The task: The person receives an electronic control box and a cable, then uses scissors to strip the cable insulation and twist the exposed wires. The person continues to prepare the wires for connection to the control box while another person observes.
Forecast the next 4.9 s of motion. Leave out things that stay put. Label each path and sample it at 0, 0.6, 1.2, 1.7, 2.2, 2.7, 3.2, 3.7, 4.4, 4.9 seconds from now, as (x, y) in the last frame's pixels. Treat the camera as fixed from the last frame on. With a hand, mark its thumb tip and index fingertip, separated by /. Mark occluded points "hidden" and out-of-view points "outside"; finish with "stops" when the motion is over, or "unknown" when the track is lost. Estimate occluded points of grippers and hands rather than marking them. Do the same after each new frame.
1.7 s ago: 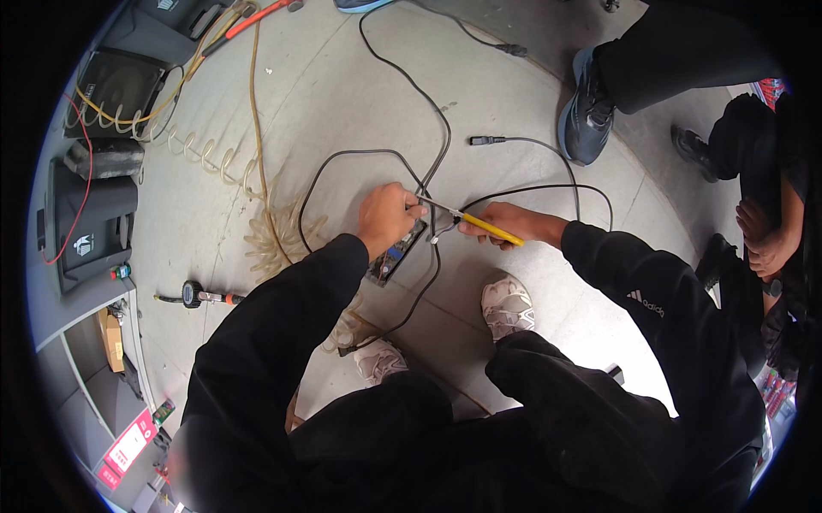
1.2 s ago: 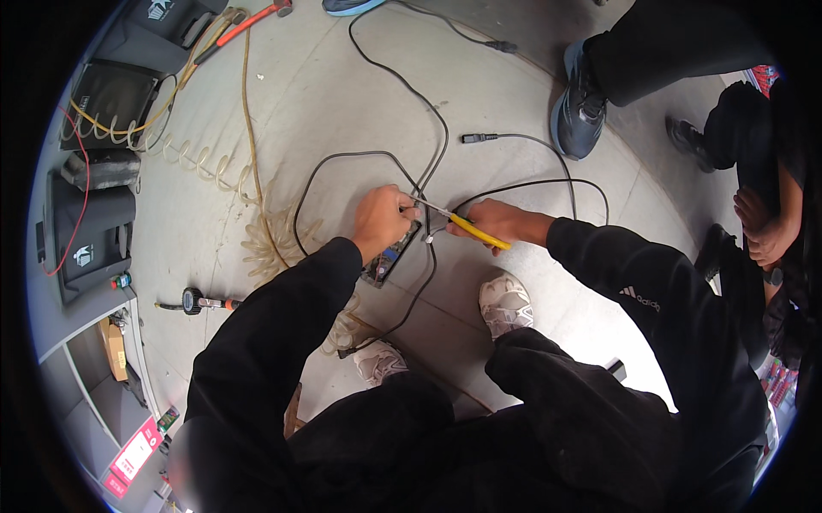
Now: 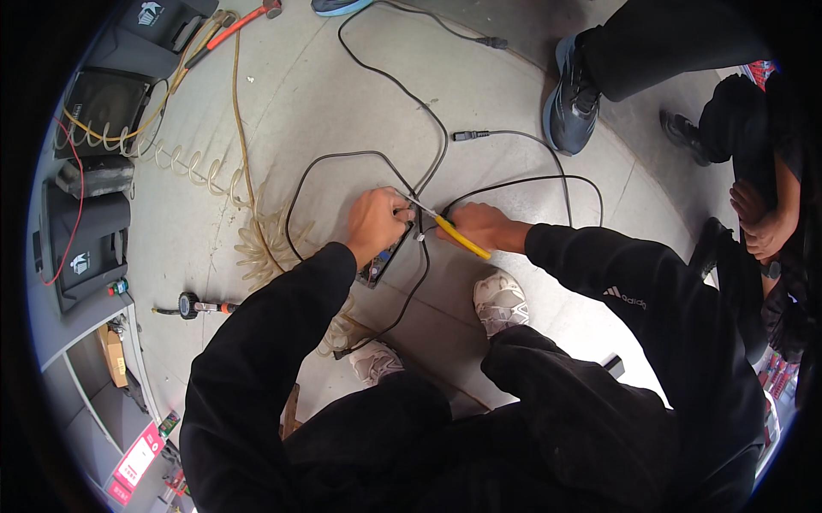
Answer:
scissors with yellow and green handles: (444, 227) (476, 197) (491, 217) (490, 216) (517, 226) (516, 233) stops
open black electronic control box: (384, 256) (378, 260) (378, 250) (379, 250) (379, 253) (385, 261) (394, 266) (389, 276) (364, 381) (365, 339)
left hand: (409, 213)/(405, 208) (411, 218)/(409, 210) (398, 209)/(406, 201) (400, 218)/(403, 204) (406, 226)/(404, 213) (402, 229)/(401, 224) (416, 238)/(417, 234) (424, 260)/(424, 248) (423, 340)/(416, 341) (399, 277)/(393, 291)
right hand: (434, 237)/(461, 238) (468, 209)/(489, 210) (493, 232)/(505, 227) (491, 234)/(503, 229) (527, 246)/(540, 239) (417, 232)/(421, 218) (431, 240)/(436, 234) (425, 262)/(440, 256) (490, 280)/(522, 309) (540, 260)/(543, 246)

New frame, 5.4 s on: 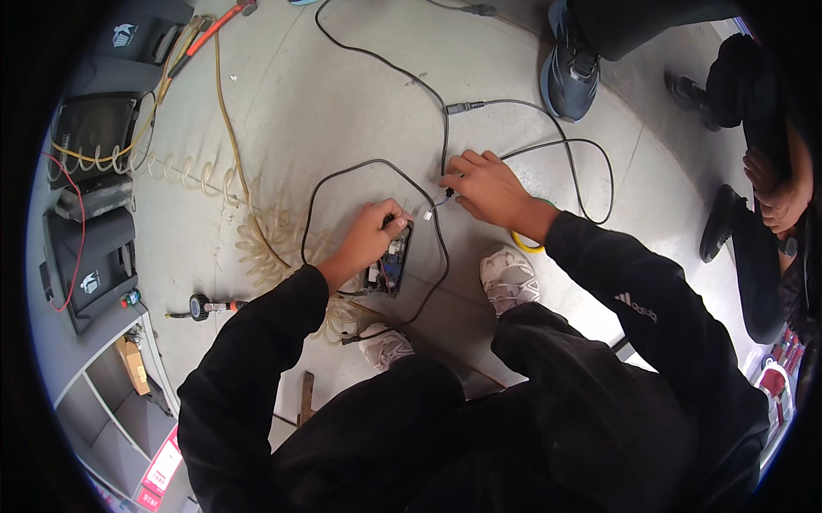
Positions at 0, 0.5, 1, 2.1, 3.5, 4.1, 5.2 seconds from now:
scissors with yellow and green handles: (528, 236) (528, 236) (528, 236) (530, 246) (481, 219) (477, 219) (491, 184)
black cable with socket connector: (575, 141) (571, 144) (565, 148) (517, 182) (551, 181) (552, 182) (552, 173)
left hand: (402, 220)/(394, 224) (392, 208)/(383, 207) (413, 159)/(412, 147) (379, 145)/(385, 160) (413, 181)/(400, 204) (414, 181)/(396, 205) (414, 194)/(415, 215)
right hand: (462, 198)/(448, 184) (454, 146)/(454, 144) (425, 164)/(423, 161) (535, 269)/(545, 255) (462, 230)/(487, 251) (459, 231)/(489, 246) (470, 192)/(502, 211)

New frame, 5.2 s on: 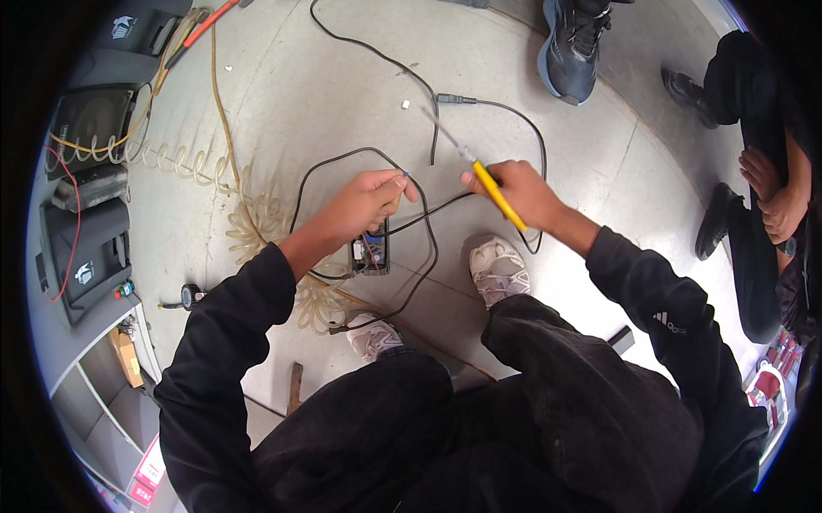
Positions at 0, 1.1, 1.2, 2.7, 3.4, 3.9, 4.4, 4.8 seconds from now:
scissors with yellow and green handles: (480, 171) (452, 178) (451, 182) (439, 211) (433, 213) (435, 204) (484, 156) (451, 181)
black cable with socket connector: (543, 160) (543, 171) (542, 171) (539, 194) (539, 195) (536, 201) (538, 174) (536, 188)
left hand: (402, 179)/(403, 201) (427, 219)/(416, 219) (425, 218)/(414, 219) (380, 177)/(383, 193) (387, 175)/(384, 189) (405, 167)/(365, 181) (392, 186)/(339, 202) (382, 179)/(362, 200)
right hand: (460, 180)/(494, 200) (434, 221)/(440, 206) (434, 226)/(439, 210) (421, 231)/(447, 226) (415, 230)/(442, 231) (415, 209)/(436, 240) (466, 155)/(472, 190) (438, 185)/(449, 218)

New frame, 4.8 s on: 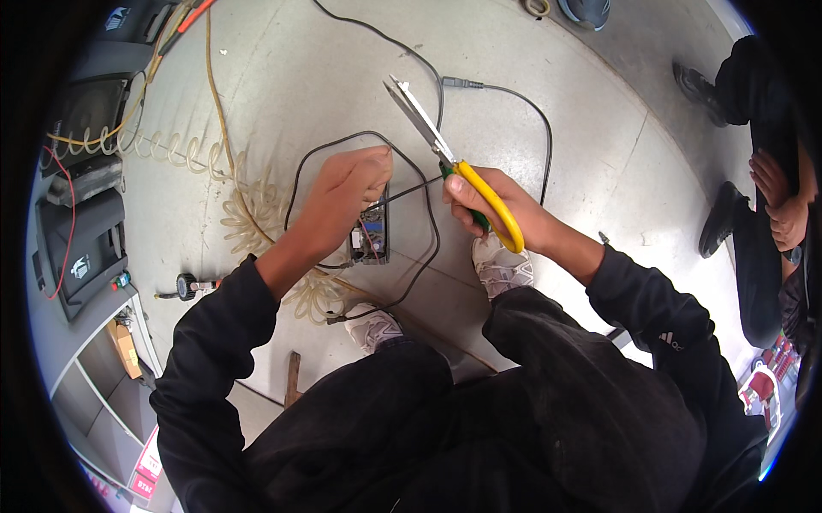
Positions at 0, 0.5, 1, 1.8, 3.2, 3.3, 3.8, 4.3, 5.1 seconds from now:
scissors with yellow and green handles: (457, 169) (447, 197) (445, 198) (504, 149) (494, 163) (494, 163) (489, 162) (491, 163) (444, 185)
black cable with socket connector: (547, 180) (546, 182) (543, 194) (502, 210) (527, 237) (525, 237) (525, 236) (558, 143) (550, 167)
left hand: (384, 165)/(362, 188) (390, 156)/(403, 174) (406, 156)/(386, 177) (414, 171)/(345, 183) (430, 198)/(354, 215) (423, 203)/(359, 222) (401, 183)/(392, 169) (405, 200)/(398, 198) (388, 149)/(386, 149)
right hand: (443, 174)/(454, 207) (429, 220)/(459, 202) (423, 217)/(451, 228) (496, 165)/(522, 166) (514, 78)/(525, 115) (531, 86)/(530, 117) (499, 190)/(515, 170) (500, 190)/(514, 174) (427, 191)/(440, 225)

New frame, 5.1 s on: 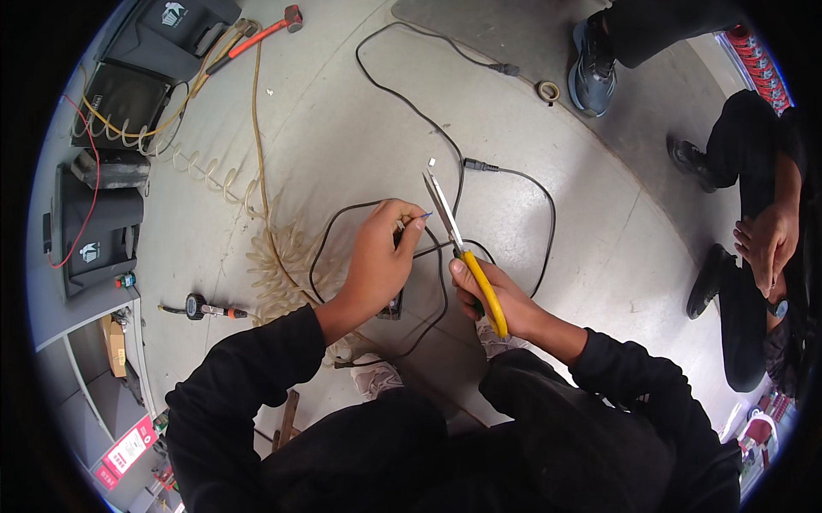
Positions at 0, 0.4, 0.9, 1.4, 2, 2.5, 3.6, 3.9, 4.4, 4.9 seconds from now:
scissors with yellow and green handles: (464, 255) (459, 264) (457, 261) (458, 264) (468, 254) (510, 209) (514, 232) (506, 240) (473, 215) (473, 215)
black cable with socket connector: (550, 244) (549, 243) (548, 245) (546, 245) (539, 239) (495, 284) (508, 283) (517, 295) (548, 205) (544, 210)
left hand: (419, 219)/(416, 219) (421, 218)/(417, 217) (415, 219)/(410, 219) (418, 220)/(410, 221) (441, 224)/(398, 214) (425, 225)/(374, 239) (421, 224)/(427, 236) (421, 226)/(429, 247) (444, 265)/(431, 281) (449, 274)/(440, 280)
right hand: (449, 259)/(454, 288) (438, 273)/(463, 288) (439, 275)/(474, 281) (439, 276)/(474, 284) (450, 254)/(474, 288) (499, 204)/(503, 243) (505, 242)/(526, 240) (517, 243)/(527, 238) (449, 262)/(462, 272) (463, 255)/(484, 277)

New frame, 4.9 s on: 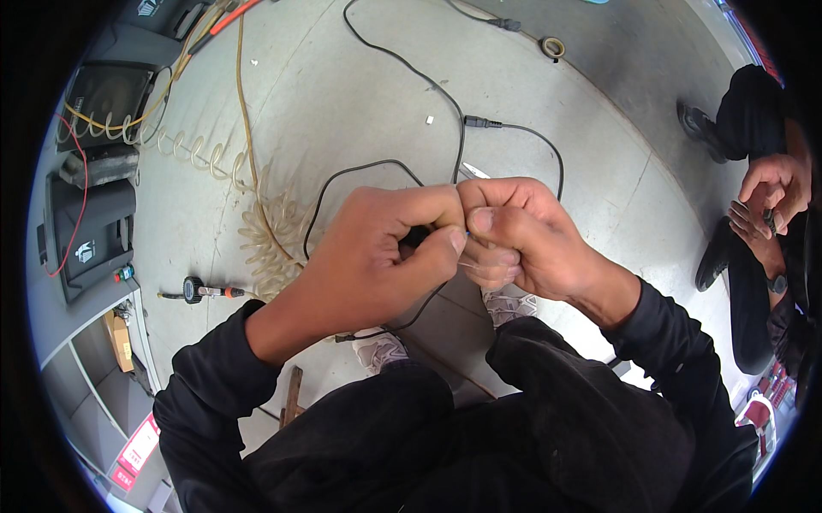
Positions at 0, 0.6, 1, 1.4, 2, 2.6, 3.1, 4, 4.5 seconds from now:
scissors with yellow and green handles: (477, 172) (477, 172) (513, 203) (508, 203) (524, 205) (542, 189) (460, 244) (451, 250) (449, 261)
black cable with socket connector: (560, 167) (561, 170) (534, 267) (524, 268) (526, 276) (475, 231) (529, 204) (511, 209) (514, 212)
left hand: (450, 240)/(440, 248) (447, 235)/(434, 251) (435, 218)/(438, 228) (393, 297)/(393, 303) (356, 247)/(348, 245) (335, 211)/(358, 211) (342, 225)/(374, 236) (366, 244)/(394, 253) (399, 255)/(364, 267)
right hand: (466, 218)/(492, 243) (478, 201)/(488, 238) (536, 220)/(544, 216) (527, 228)/(538, 201) (530, 226)/(544, 212) (518, 239)/(508, 221) (475, 306)/(455, 268) (477, 302)/(458, 274) (471, 311)/(462, 290)

